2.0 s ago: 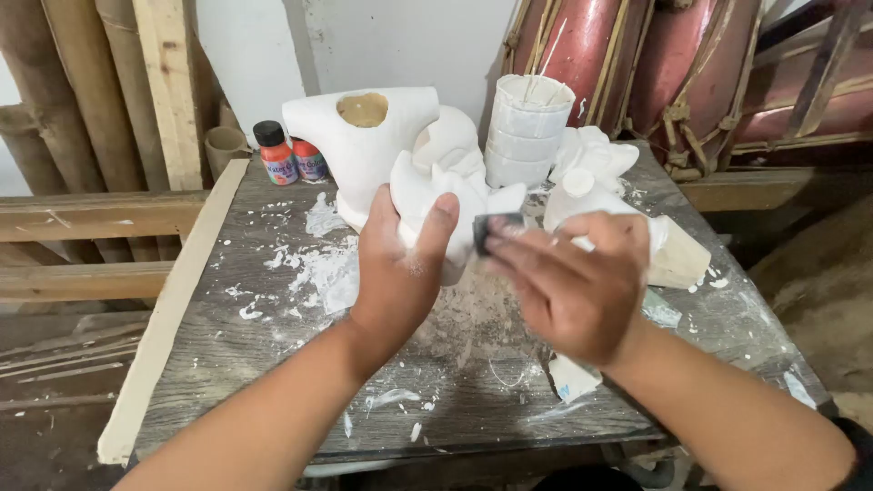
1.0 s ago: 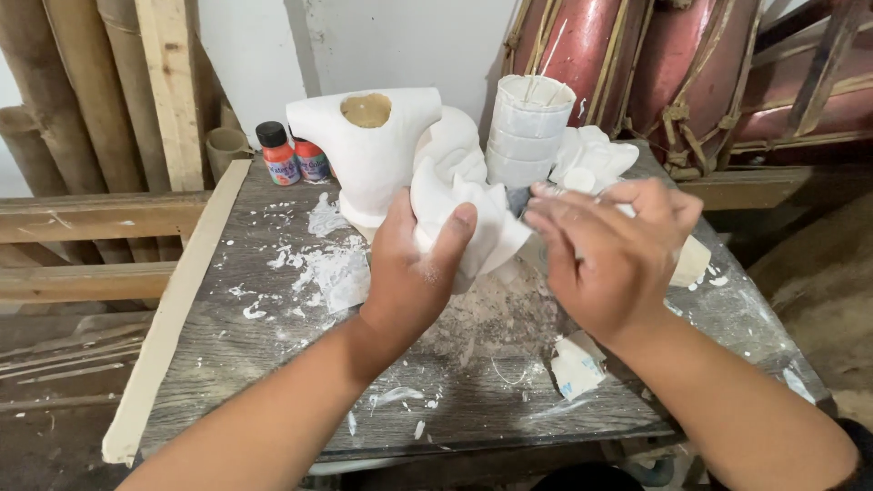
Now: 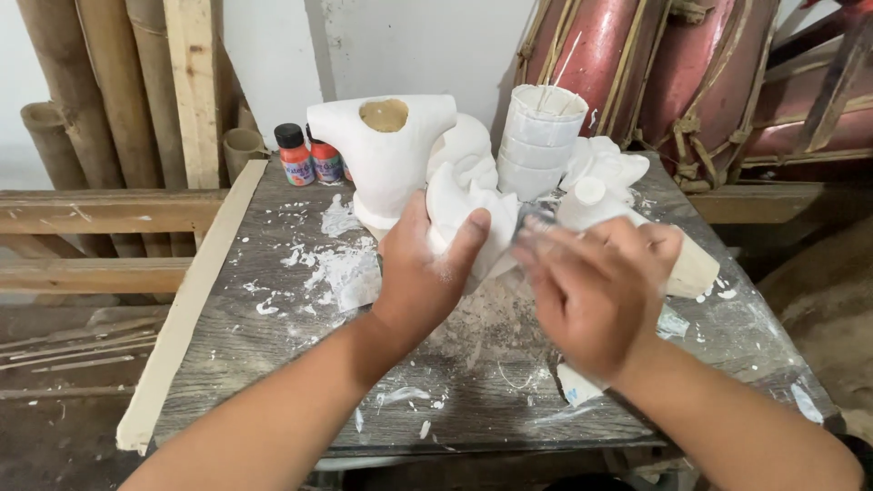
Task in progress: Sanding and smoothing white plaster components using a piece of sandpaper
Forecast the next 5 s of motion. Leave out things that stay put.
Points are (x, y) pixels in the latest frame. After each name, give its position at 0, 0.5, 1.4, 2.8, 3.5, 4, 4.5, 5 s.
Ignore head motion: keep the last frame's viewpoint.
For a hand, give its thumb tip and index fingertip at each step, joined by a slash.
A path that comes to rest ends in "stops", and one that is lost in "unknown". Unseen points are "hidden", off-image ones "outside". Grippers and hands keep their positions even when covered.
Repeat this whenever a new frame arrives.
white carved plaster head piece: (472, 221) (479, 224) (479, 218) (476, 215) (469, 212) (477, 217) (499, 237) (503, 242)
folded dark gray sandpaper: (535, 221) (542, 202) (541, 206) (509, 255) (513, 239) (558, 185) (525, 207) (539, 206)
left hand: (479, 216)/(457, 191) (479, 214)/(455, 208) (480, 216)/(454, 201) (474, 210)/(449, 205) (469, 206)/(446, 201) (472, 210)/(450, 195) (483, 227)/(481, 218) (530, 281)/(490, 223)
right hand: (519, 252)/(521, 249) (544, 212)/(552, 216) (545, 216)/(543, 225) (491, 287)/(501, 282) (513, 261)/(509, 250) (576, 211)/(567, 202) (539, 222)/(541, 215) (551, 231)/(534, 230)

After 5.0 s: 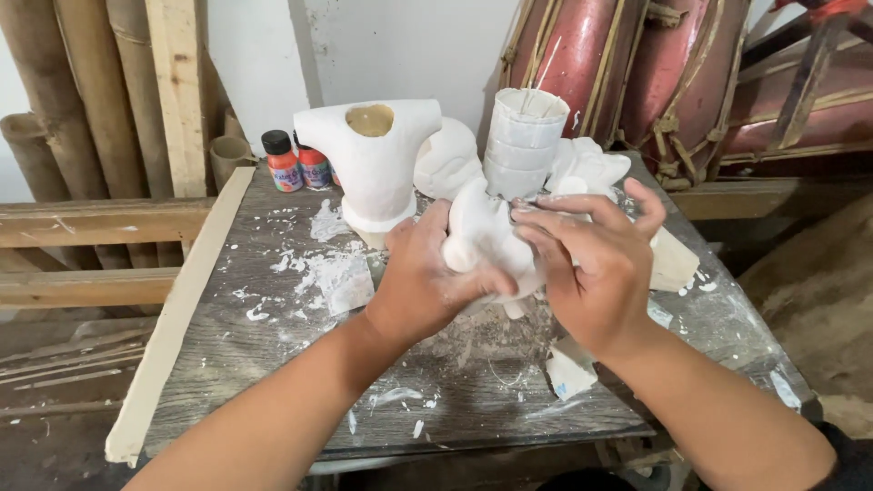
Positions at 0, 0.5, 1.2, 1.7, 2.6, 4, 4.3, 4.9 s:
white carved plaster head piece: (488, 243) (485, 260) (492, 269) (498, 272) (476, 265) (472, 262) (474, 256) (477, 263)
folded dark gray sandpaper: (522, 207) (510, 215) (528, 206) (544, 205) (484, 253) (478, 261) (482, 253) (480, 240)
left hand: (515, 281)/(476, 225) (520, 303)/(471, 247) (514, 311)/(473, 249) (514, 311)/(477, 212) (485, 283)/(459, 289) (483, 280)/(461, 296) (490, 280)/(457, 288) (504, 286)/(462, 259)
right hand: (534, 231)/(518, 230) (500, 246)/(502, 241) (546, 227)/(528, 230) (568, 191)/(547, 186) (490, 280)/(475, 271) (484, 288)/(469, 283) (489, 281)/(470, 273) (505, 252)/(489, 250)

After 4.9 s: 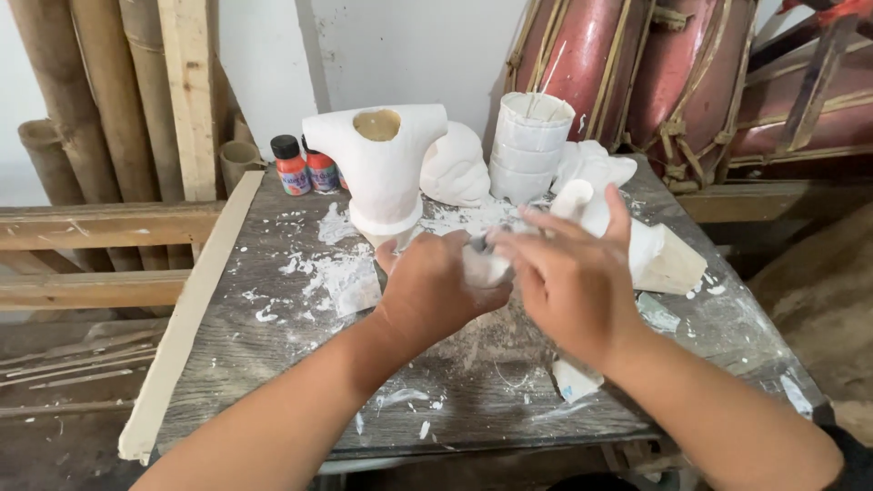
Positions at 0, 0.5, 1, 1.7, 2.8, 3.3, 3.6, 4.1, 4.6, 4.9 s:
folded dark gray sandpaper: (484, 243) (483, 250) (510, 225) (481, 248) (483, 249) (504, 224) (504, 227) (496, 230) (475, 262) (476, 262)
left hand: (508, 287)/(466, 261) (503, 288)/(460, 287) (506, 298)/(466, 265) (512, 294)/(468, 283) (498, 287)/(464, 275) (503, 289)/(467, 264) (504, 289)/(466, 264) (507, 285)/(466, 270) (493, 285)/(466, 277) (494, 284)/(467, 288)
right hand: (509, 254)/(493, 252) (495, 277)/(479, 277) (513, 245)/(501, 240) (497, 271)/(478, 264) (499, 272)/(479, 269) (521, 247)/(498, 243) (522, 255)/(497, 244) (524, 252)/(502, 242) (495, 282)/(471, 279) (487, 288)/(470, 283)

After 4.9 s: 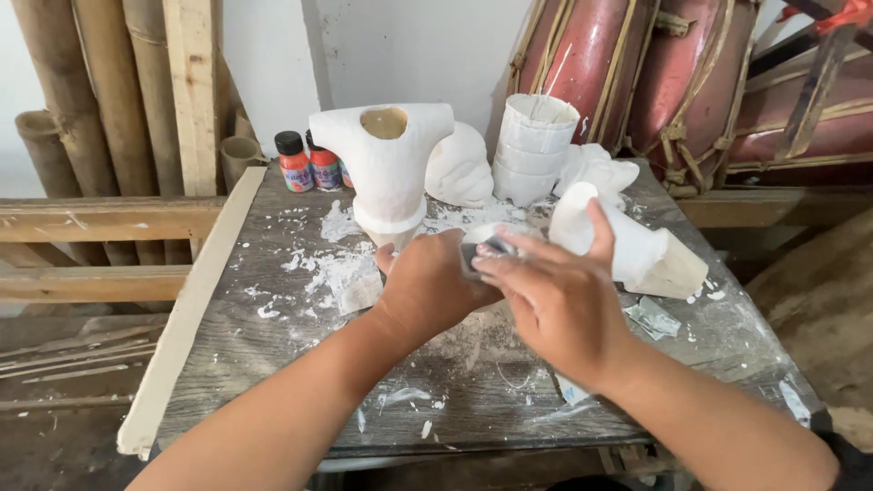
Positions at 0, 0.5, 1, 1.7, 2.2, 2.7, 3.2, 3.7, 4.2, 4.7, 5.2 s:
white carved plaster head piece: (486, 245) (518, 283) (516, 253) (514, 237) (493, 223) (483, 235) (491, 242) (496, 246) (490, 246) (489, 239) (497, 250)
folded dark gray sandpaper: (483, 255) (570, 180) (597, 161) (556, 192) (550, 198) (512, 230) (516, 222) (518, 208) (505, 248) (511, 258) (519, 221)
left hand: (498, 278)/(471, 281) (512, 320)/(505, 246) (517, 279)/(516, 221) (525, 269)/(477, 199) (537, 233)/(483, 194) (522, 287)/(491, 180) (525, 300)/(504, 190) (528, 295)/(498, 192) (527, 295)/(499, 194) (521, 304)/(501, 192) (526, 308)/(502, 186)
right hand: (493, 281)/(476, 275) (591, 159)/(583, 169) (607, 170)/(608, 163) (573, 199)/(572, 196) (558, 202)/(559, 196) (544, 259)/(503, 255) (549, 257)/(524, 235) (561, 233)/(516, 219) (543, 255)/(514, 250) (546, 275)/(503, 277) (552, 255)/(527, 237)

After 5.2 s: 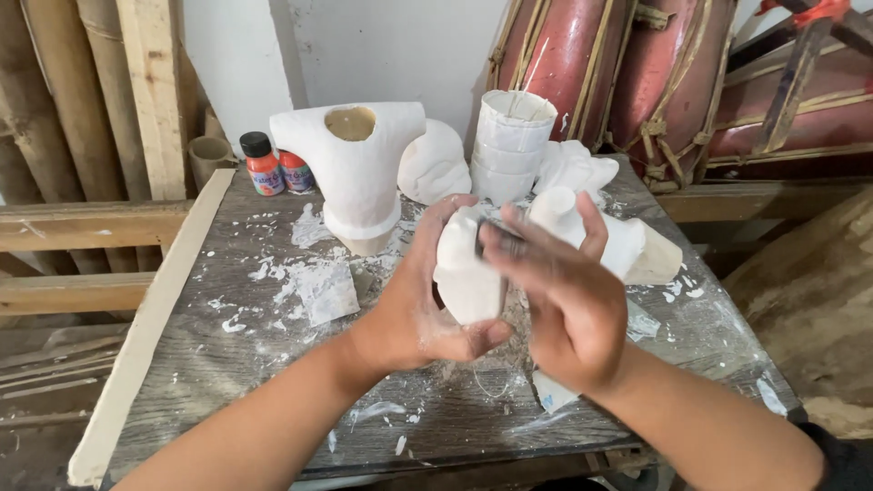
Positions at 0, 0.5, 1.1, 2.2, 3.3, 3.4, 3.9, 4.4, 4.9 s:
folded dark gray sandpaper: (491, 239) (489, 220) (493, 230) (489, 222) (487, 212) (493, 237) (486, 231) (490, 213) (484, 245)
right hand: (527, 274)/(498, 258) (532, 259)/(493, 236) (527, 268)/(493, 244) (512, 264)/(496, 246) (532, 247)/(488, 222) (526, 278)/(489, 256) (526, 262)/(494, 248) (529, 246)/(490, 228) (516, 274)/(493, 264)

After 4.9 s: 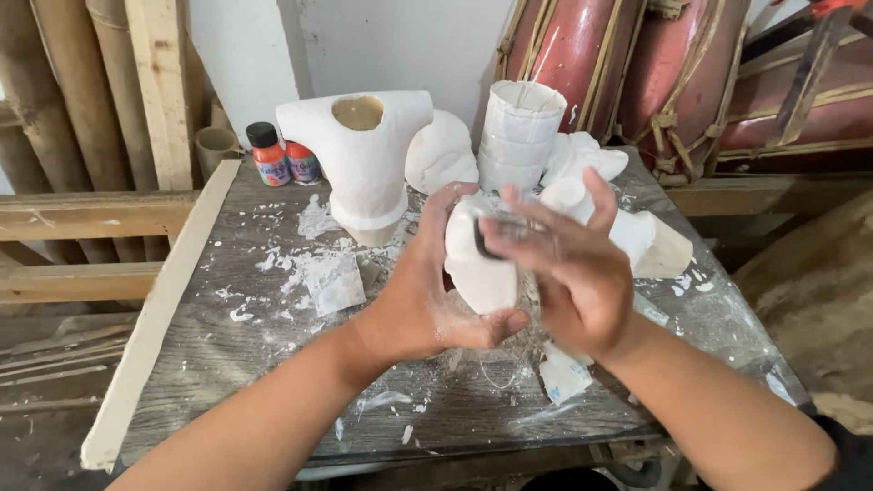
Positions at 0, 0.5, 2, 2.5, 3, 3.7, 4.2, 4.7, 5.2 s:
white carved plaster head piece: (479, 259) (508, 285) (470, 259) (471, 263) (491, 239) (494, 249) (505, 257) (509, 264) (510, 269)
folded dark gray sandpaper: (491, 236) (563, 153) (545, 177) (542, 179) (553, 184) (512, 216) (514, 201) (511, 197) (510, 205)
left hand: (517, 322)/(482, 198) (527, 360)/(515, 220) (411, 185)/(516, 236) (410, 191)/(526, 252) (533, 313)/(457, 179) (530, 324)/(469, 184) (517, 334)/(468, 177) (523, 343)/(474, 185) (520, 342)/(475, 189)
right hand: (523, 265)/(501, 255) (580, 171)/(577, 128) (549, 181)/(547, 140) (547, 181)/(535, 155) (541, 190)/(528, 168) (494, 250)/(491, 260) (517, 212)/(508, 224) (525, 199)/(521, 213) (523, 209)/(516, 227)

